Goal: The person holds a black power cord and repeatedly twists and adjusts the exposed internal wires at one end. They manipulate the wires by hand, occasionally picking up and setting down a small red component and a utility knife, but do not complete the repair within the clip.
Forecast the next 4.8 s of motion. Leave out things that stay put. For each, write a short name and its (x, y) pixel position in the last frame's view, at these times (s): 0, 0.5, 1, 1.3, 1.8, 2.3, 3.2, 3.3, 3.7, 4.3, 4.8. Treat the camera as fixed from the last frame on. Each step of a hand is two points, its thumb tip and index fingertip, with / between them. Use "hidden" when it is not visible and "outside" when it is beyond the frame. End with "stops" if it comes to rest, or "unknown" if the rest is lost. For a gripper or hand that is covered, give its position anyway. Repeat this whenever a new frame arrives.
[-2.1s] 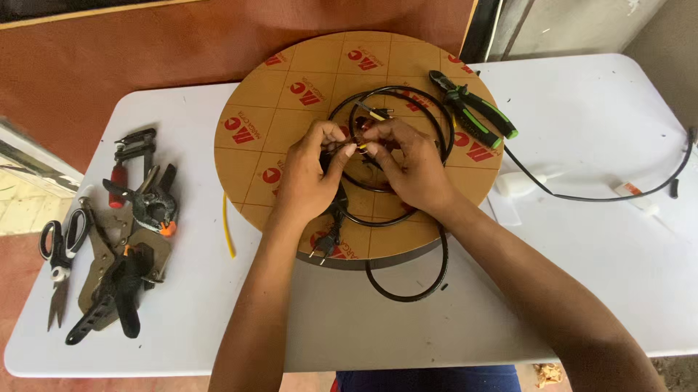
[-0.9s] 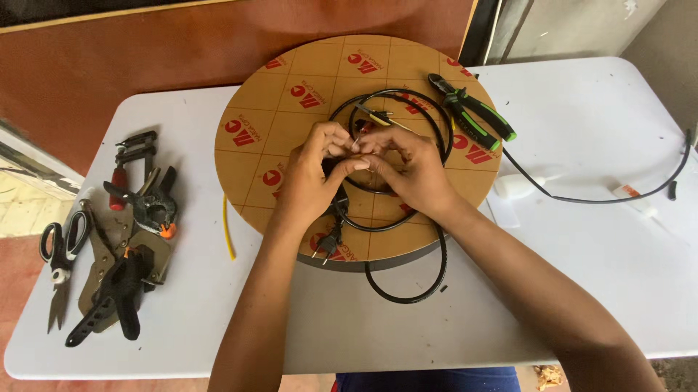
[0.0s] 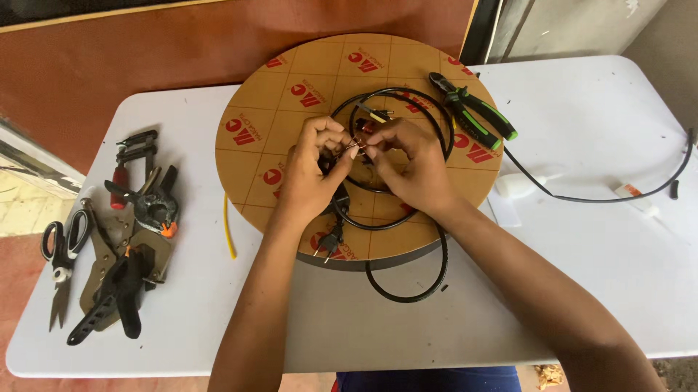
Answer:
left hand: (353, 149)/(339, 130) (356, 153)/(342, 131) (353, 154)/(336, 138) (356, 155)/(338, 137) (359, 151)/(336, 134) (352, 145)/(329, 133) (354, 146)/(336, 134) (343, 140)/(328, 131) (356, 151)/(345, 143) (357, 154)/(338, 135) (358, 153)/(338, 137)
right hand: (369, 148)/(371, 143) (367, 149)/(369, 146) (367, 152)/(369, 148) (369, 143)/(370, 146) (366, 147)/(369, 145) (356, 166)/(359, 160) (364, 150)/(363, 152) (365, 148)/(362, 149) (370, 145)/(367, 145) (365, 151)/(364, 155) (368, 145)/(369, 147)

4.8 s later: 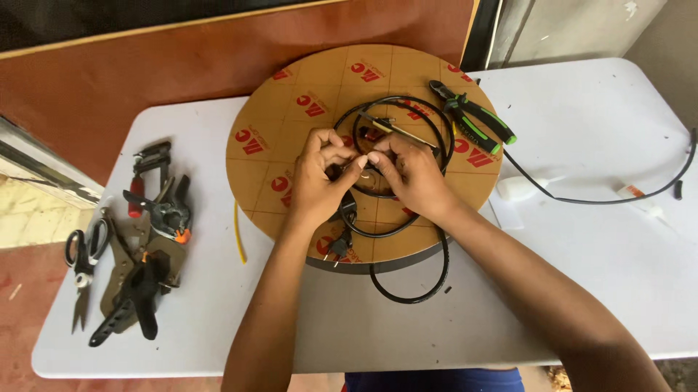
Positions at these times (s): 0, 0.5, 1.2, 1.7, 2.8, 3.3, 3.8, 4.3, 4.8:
right hand: (370, 153)/(371, 155) (371, 163)/(371, 149) (371, 158)/(368, 158) (374, 159)/(370, 157) (379, 165)/(378, 161) stops

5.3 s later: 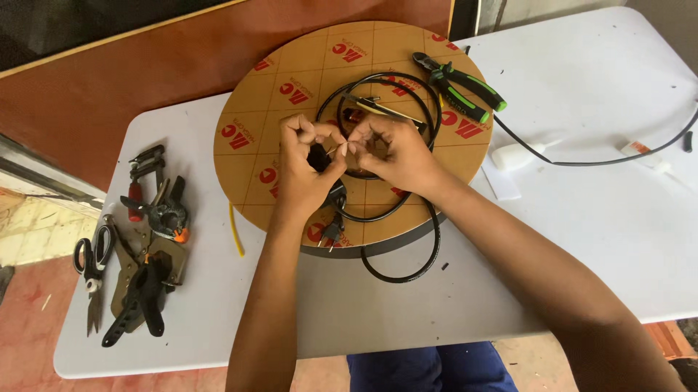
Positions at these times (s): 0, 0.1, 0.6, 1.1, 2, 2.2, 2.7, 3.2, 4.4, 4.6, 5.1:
left hand: (341, 149)/(316, 133) (339, 148)/(313, 132) (340, 147)/(316, 130) (340, 148)/(308, 133) (339, 149)/(307, 125) (336, 149)/(309, 130) (343, 145)/(311, 123) (344, 145)/(312, 117) (332, 139)/(303, 117) (333, 140)/(302, 117) (342, 140)/(311, 117)
right hand: (354, 154)/(352, 146) (354, 153)/(352, 146) (354, 153)/(352, 147) (353, 151)/(350, 146) (352, 154)/(350, 146) (352, 158)/(351, 150) (357, 153)/(353, 148) (359, 151)/(354, 146) (344, 147)/(344, 142) (342, 147)/(345, 143) (354, 136)/(354, 146)

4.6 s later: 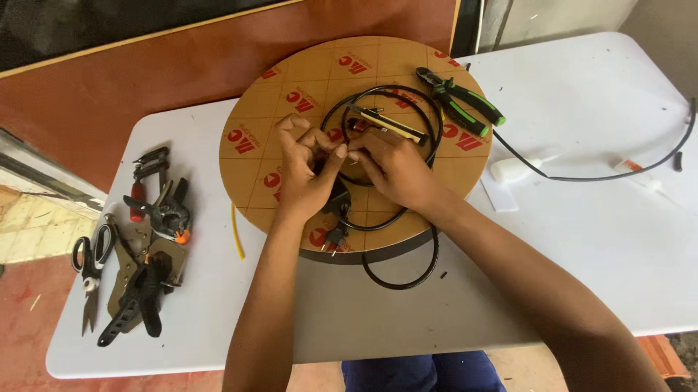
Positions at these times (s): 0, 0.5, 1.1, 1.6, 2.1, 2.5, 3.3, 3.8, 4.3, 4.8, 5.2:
right hand: (348, 154)/(352, 151) (361, 144)/(360, 154) (346, 153)/(353, 147) (359, 143)/(360, 154) (355, 143)/(359, 140) (356, 140)/(353, 147) (354, 143)/(349, 147) (356, 145)/(348, 143) (353, 148)/(352, 148) (357, 148)/(364, 162) (352, 149)/(359, 137)

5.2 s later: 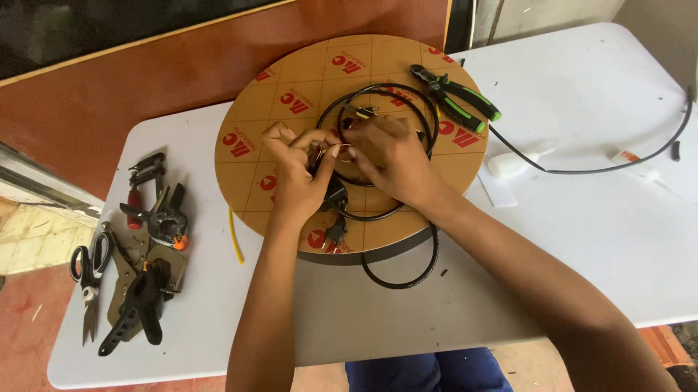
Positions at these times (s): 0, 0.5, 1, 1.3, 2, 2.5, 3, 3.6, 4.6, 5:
left hand: (334, 147)/(305, 128) (341, 151)/(312, 133) (339, 149)/(309, 133) (339, 151)/(310, 136) (341, 149)/(315, 140) (339, 150)/(311, 141) (341, 151)/(309, 131) (322, 145)/(305, 128) (337, 145)/(335, 140) (339, 146)/(335, 146)
right hand: (347, 150)/(353, 137) (353, 148)/(359, 158) (354, 156)/(356, 146) (351, 148)/(355, 149) (358, 148)/(364, 156) (351, 146)/(358, 150) (351, 152)/(352, 138) (353, 142)/(347, 139) (350, 148)/(349, 145) (351, 149)/(354, 143)

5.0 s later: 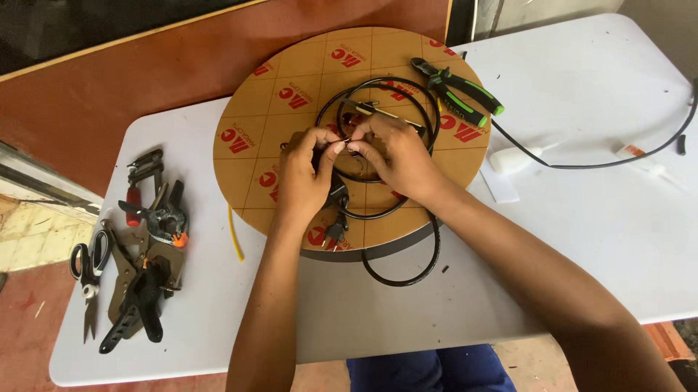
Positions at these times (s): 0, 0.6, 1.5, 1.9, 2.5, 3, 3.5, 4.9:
left hand: (339, 142)/(336, 142) (336, 139)/(331, 138) (342, 142)/(336, 140) (345, 144)/(331, 144) (337, 147)/(310, 136) (339, 149)/(325, 144) (338, 148)/(334, 147) (337, 141)/(310, 132)

